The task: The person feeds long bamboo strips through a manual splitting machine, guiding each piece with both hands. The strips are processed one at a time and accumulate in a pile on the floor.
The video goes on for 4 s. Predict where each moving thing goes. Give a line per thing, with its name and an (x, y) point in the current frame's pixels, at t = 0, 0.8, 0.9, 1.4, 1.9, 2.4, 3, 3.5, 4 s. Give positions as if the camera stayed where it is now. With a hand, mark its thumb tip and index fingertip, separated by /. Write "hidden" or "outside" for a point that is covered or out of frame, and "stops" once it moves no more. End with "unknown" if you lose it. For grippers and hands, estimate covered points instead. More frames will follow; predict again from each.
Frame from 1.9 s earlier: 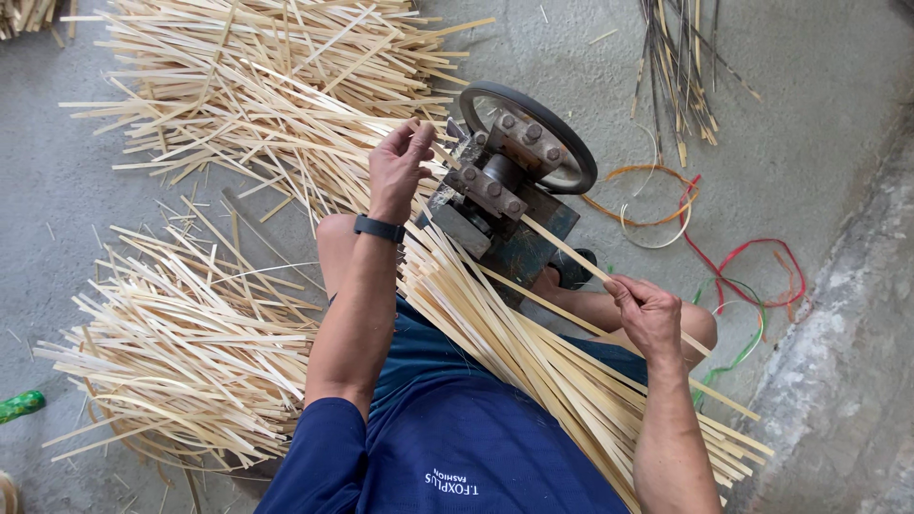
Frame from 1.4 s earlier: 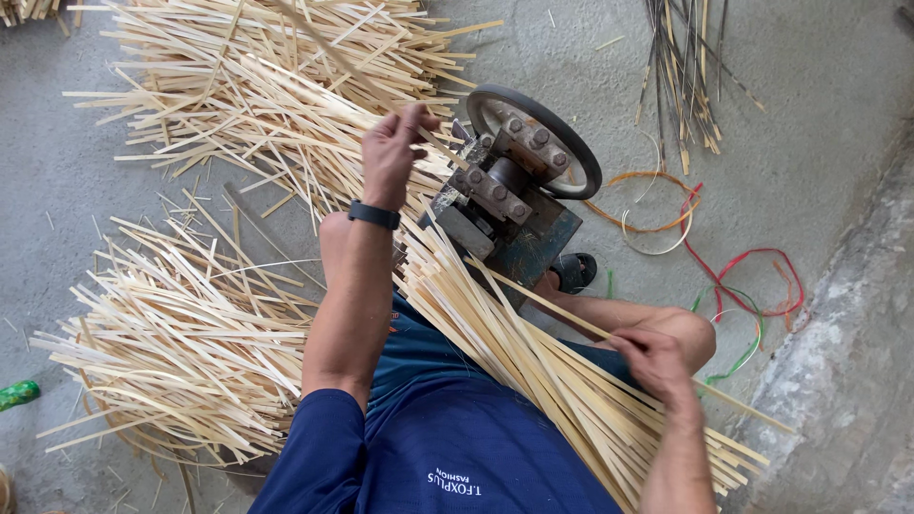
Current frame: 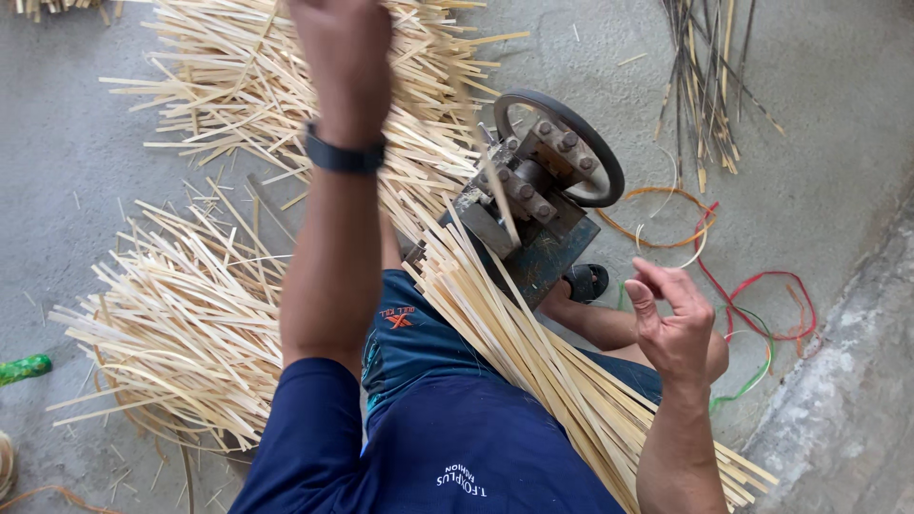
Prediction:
bunch of thin bamboo strips: (361, 74) (373, 110) (384, 117) (395, 128) (384, 128) (422, 131) (349, 86) (390, 129) (413, 123)
long pale bamboo strip: (468, 114) (696, 348) (656, 315) hidden hidden hidden hidden hidden hidden
long pale bamboo strip: hidden hidden hidden hidden (704, 350) (579, 252) (385, 138) hidden hidden
long pale bamboo strip: hidden hidden hidden hidden hidden hidden (656, 346) (667, 325) (565, 247)
left hand: outside/(400, 18) (391, 99)/(416, 112) (402, 107)/(424, 120) (423, 119)/(434, 130) (419, 123)/(428, 133) (458, 129)/(461, 130) (363, 69)/(383, 71) (430, 119)/(433, 124) (450, 123)/(453, 120)
right hand: (624, 280)/(637, 258) (701, 348)/(711, 353) (676, 329)/(680, 332) (560, 349)/(566, 334) (669, 337)/(676, 322) (602, 282)/(612, 267) (664, 350)/(663, 344) (672, 326)/(672, 320) (619, 296)/(623, 286)

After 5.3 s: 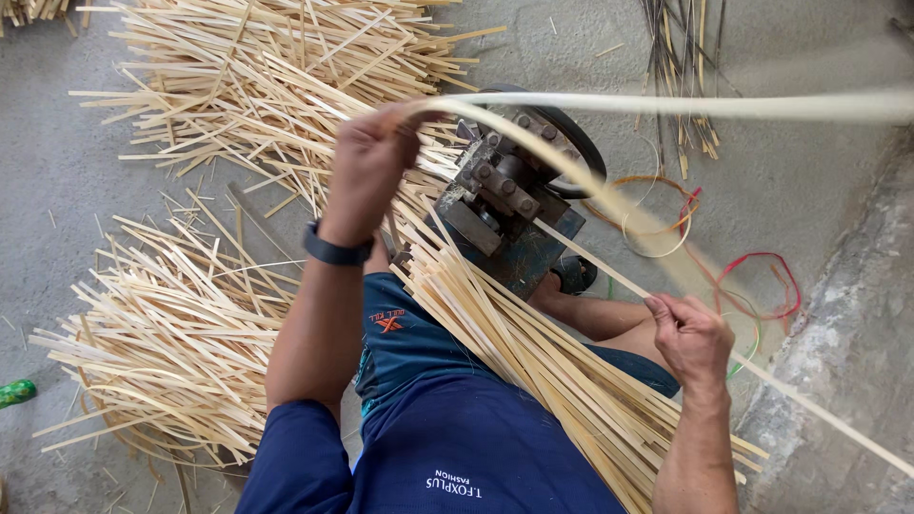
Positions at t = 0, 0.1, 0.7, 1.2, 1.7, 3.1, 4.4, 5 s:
bunch of thin bamboo strips: (457, 103) (368, 100) (345, 139) (359, 126) (400, 122) (492, 146) (365, 115) (369, 96)
long pale bamboo strip: (721, 347) (722, 351) (443, 155) hidden hidden hidden hidden hidden
long pale bamboo strip: hidden hidden hidden (682, 330) (561, 240) (602, 253) hidden hidden
long pale bamboo strip: hidden hidden hidden hidden hidden hidden (664, 314) (426, 122)
left hand: (426, 123)/(449, 118) (385, 98)/(412, 106) (364, 122)/(383, 130) (386, 118)/(402, 126) (429, 108)/(436, 116) (462, 229)/(468, 233) (410, 115)/(412, 118) (399, 80)/(406, 78)
right hand: (641, 295)/(646, 292) (628, 288)/(633, 287) (564, 309)/(566, 302) (676, 327)/(677, 321) (614, 285)/(619, 281) (681, 269)/(682, 264) (695, 338)/(695, 335) (613, 295)/(617, 291)

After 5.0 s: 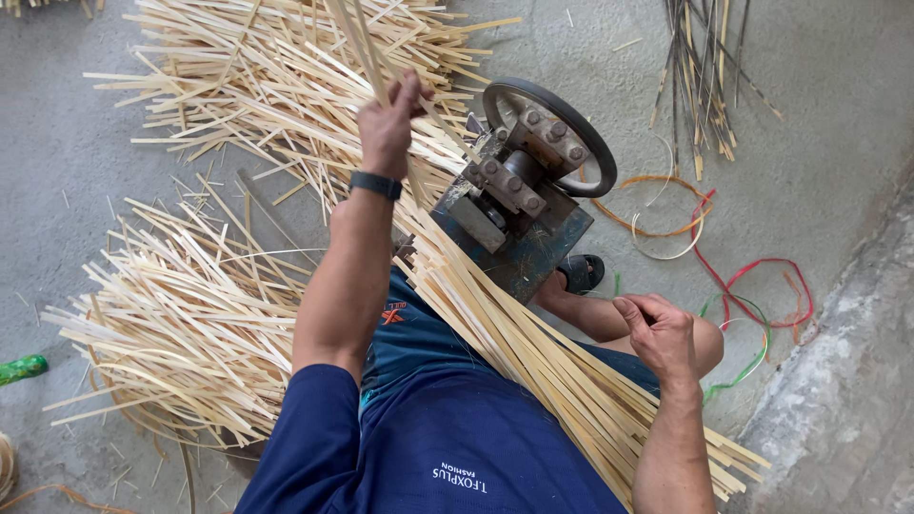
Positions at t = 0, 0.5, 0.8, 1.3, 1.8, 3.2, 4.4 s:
bunch of thin bamboo strips: (378, 89) (610, 165) (609, 128) (361, 112) (406, 111) (409, 113) (617, 182)
long pale bamboo strip: (436, 117) (701, 123) (790, 145) (680, 313) (460, 149) hidden hidden
long pale bamboo strip: hidden hidden hidden hidden hidden (583, 247) (638, 265)
left hand: (409, 74)/(416, 72) (592, 221)/(587, 215) (574, 210)/(588, 202) (402, 106)/(411, 117) (445, 111)/(448, 116) (447, 116)/(452, 120) (528, 183)/(549, 167)
right hand: (616, 300)/(620, 296) (658, 230)/(663, 194) (761, 265)/(741, 268) (654, 296)/(656, 295) (597, 311)/(596, 301) (637, 292)/(637, 288) (662, 287)/(667, 281)

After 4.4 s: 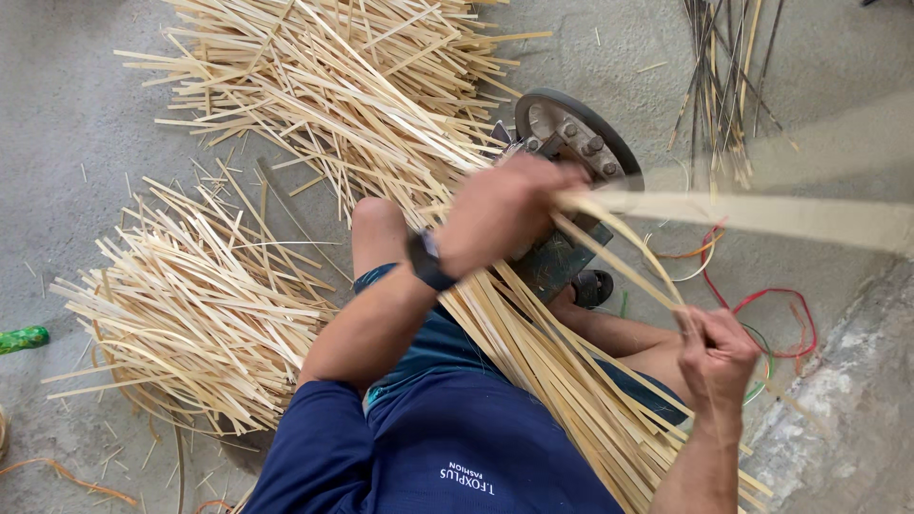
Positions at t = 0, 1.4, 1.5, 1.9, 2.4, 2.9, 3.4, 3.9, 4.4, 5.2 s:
bunch of thin bamboo strips: (643, 206) (373, 131) (376, 132) (398, 120) (439, 113) (400, 86) (379, 116) (429, 113) (334, 33) (387, 86)
long pale bamboo strip: hidden hidden hidden (697, 355) (589, 259) (451, 110) hidden hidden hidden hidden
long pale bamboo strip: hidden hidden hidden hidden hidden (600, 334) (685, 351) (590, 259) (385, 40) (772, 329)
left hand: (554, 199)/(576, 186) (411, 132)/(421, 139) (412, 132)/(421, 139) (433, 116)/(441, 125) (475, 108)/(481, 116) (430, 71)/(444, 80) (413, 103)/(424, 116) (471, 109)/(473, 116) outside (413, 88)/(457, 108)
right hand: (673, 311)/(678, 306) (578, 331)/(580, 326) (604, 338)/(604, 333) (719, 371)/(719, 372) (636, 310)/(638, 307) (603, 339)/(604, 333) (721, 383)/(726, 381) (646, 318)/(649, 315) (641, 291)/(647, 279) (779, 332)/(763, 324)

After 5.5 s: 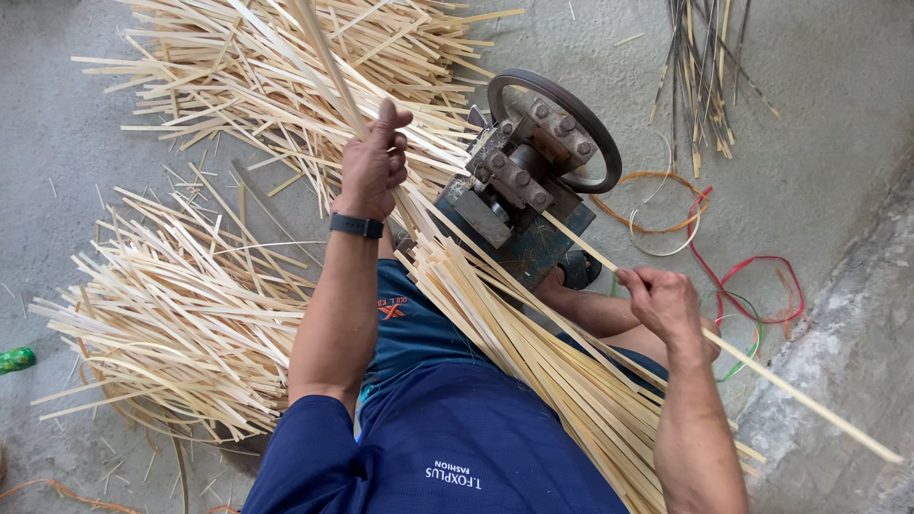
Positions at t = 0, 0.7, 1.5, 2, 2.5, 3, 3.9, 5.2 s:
bunch of thin bamboo strips: (350, 111) (393, 120) (355, 131) (376, 123) (386, 123) (383, 79) hidden (343, 109)
long pale bamboo strip: hidden hidden (608, 319) (658, 307) (479, 157) (392, 75) hidden hidden
long pale bamboo strip: hidden hidden hidden hidden hidden (646, 332) (586, 256) hidden
left hand: (387, 105)/(409, 119) (428, 109)/(435, 121) (385, 115)/(394, 128) (415, 114)/(419, 122) (425, 115)/(430, 121) (410, 69)/(429, 77) unknown
right hand: (621, 274)/(622, 280) (558, 307)/(565, 295) (646, 344)/(645, 335) (674, 325)/(682, 316) (636, 314)/(635, 306) (669, 341)/(668, 335) (607, 279)/(612, 267) (637, 306)/(644, 299)

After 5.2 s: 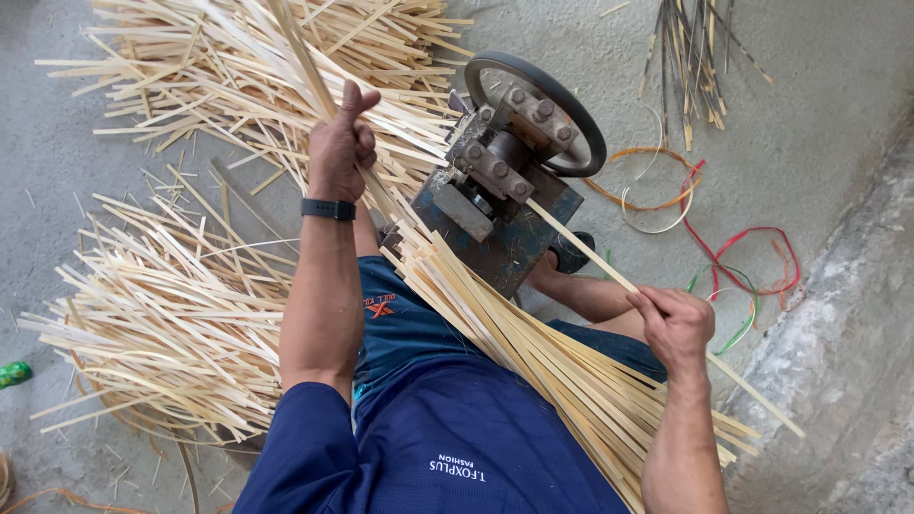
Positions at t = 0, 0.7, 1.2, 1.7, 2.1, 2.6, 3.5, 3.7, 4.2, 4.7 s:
bunch of thin bamboo strips: (323, 100) (313, 32) (343, 24) (331, 106) (333, 116) (378, 114) (315, 129) (325, 124) (382, 100) (316, 65)
long pale bamboo strip: (657, 308) (380, 44) (494, 68) (703, 312) (682, 324) (447, 158) hidden hidden hidden hidden
long pale bamboo strip: hidden hidden hidden hidden hidden hidden (651, 353) (688, 335) (558, 235) (383, 88)
long pale bamboo strip: hidden hidden hidden hidden hidden hidden hidden (566, 336) (566, 336) (589, 318)
left hand: (351, 87)/(375, 100) (342, 5)/(359, 18) outside (372, 90)/(409, 95) (379, 113)/(388, 120) (418, 114)/(424, 122) (338, 123)/(359, 115) (358, 123)/(374, 121) (426, 102)/(431, 109) (336, 41)/(354, 37)
right hand: (632, 292)/(639, 285) (602, 259)/(606, 250) (570, 238)/(605, 179) (718, 306)/(716, 310) (634, 284)/(638, 282) (558, 320)/(561, 310) (612, 332)/(610, 321) (665, 323)/(673, 313) (586, 270)/(593, 255) (594, 323)/(591, 316)

